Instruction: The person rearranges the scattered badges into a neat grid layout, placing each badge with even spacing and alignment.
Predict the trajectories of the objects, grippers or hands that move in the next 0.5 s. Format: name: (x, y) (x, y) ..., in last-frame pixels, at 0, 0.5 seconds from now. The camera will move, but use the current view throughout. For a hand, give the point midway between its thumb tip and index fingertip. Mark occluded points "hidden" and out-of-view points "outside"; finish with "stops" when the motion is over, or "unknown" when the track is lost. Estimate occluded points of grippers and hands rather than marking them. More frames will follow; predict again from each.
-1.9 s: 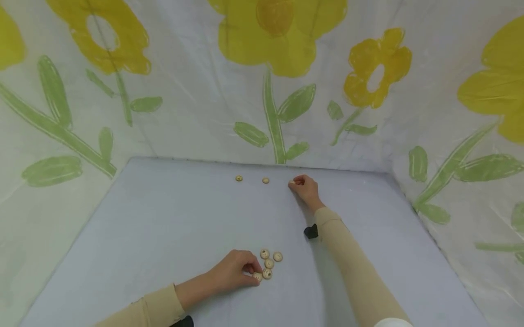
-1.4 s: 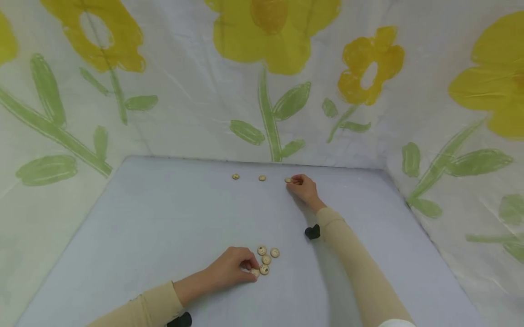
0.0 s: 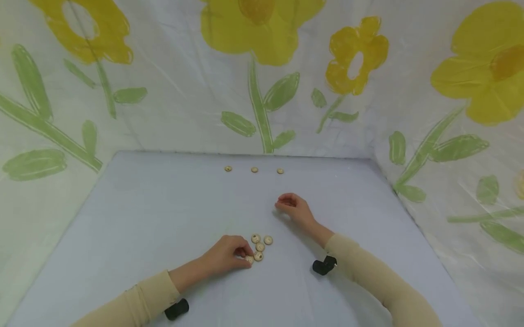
right hand: (274, 203) (270, 220)

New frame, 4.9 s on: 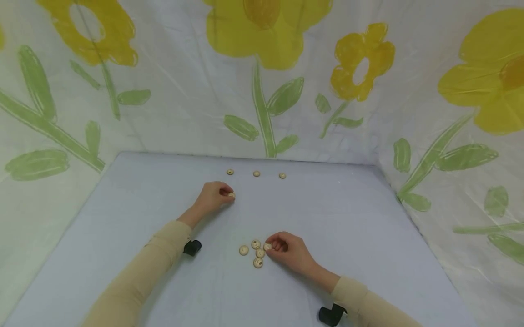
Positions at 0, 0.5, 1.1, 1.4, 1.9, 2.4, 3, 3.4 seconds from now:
left hand: (229, 196) (226, 189) (226, 187) (226, 188) (226, 188) (226, 188) (225, 184) (231, 195)

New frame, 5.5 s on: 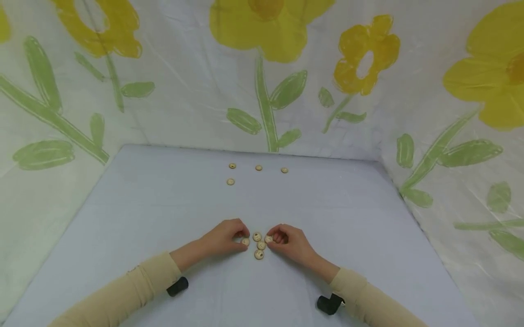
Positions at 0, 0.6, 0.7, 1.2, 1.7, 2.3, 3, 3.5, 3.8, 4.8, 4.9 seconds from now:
round wooden badge: (269, 239) (268, 239) (268, 239) (269, 240) (271, 239) (270, 232) (266, 216) (264, 206) (262, 199) (260, 185) (260, 185)
right hand: (265, 240) (265, 241) (265, 241) (266, 243) (268, 241) (267, 233) (263, 217) (261, 208) (259, 201) (256, 187) (256, 186)

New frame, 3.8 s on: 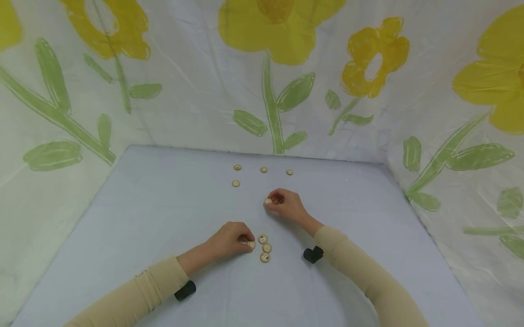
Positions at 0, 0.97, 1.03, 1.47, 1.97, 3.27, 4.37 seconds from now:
round wooden badge: (268, 201) (265, 187) stops
right hand: (265, 203) (262, 188) (262, 188) (260, 185) (260, 185) (265, 193) (271, 220)

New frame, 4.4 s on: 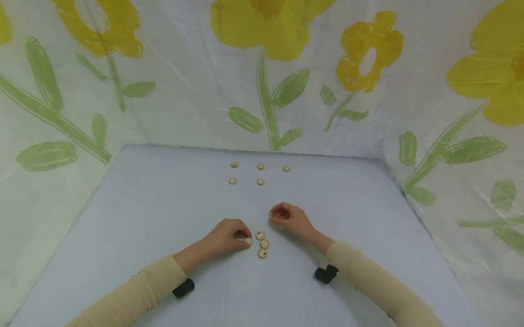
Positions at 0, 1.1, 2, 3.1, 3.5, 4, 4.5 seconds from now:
round wooden badge: (248, 241) (249, 240) (256, 229) (279, 204) (287, 194) (290, 188) (290, 184)
left hand: (246, 242) (247, 242) (254, 231) (278, 204) (284, 195) (287, 188) (286, 184)
right hand: (268, 217) (268, 251) stops

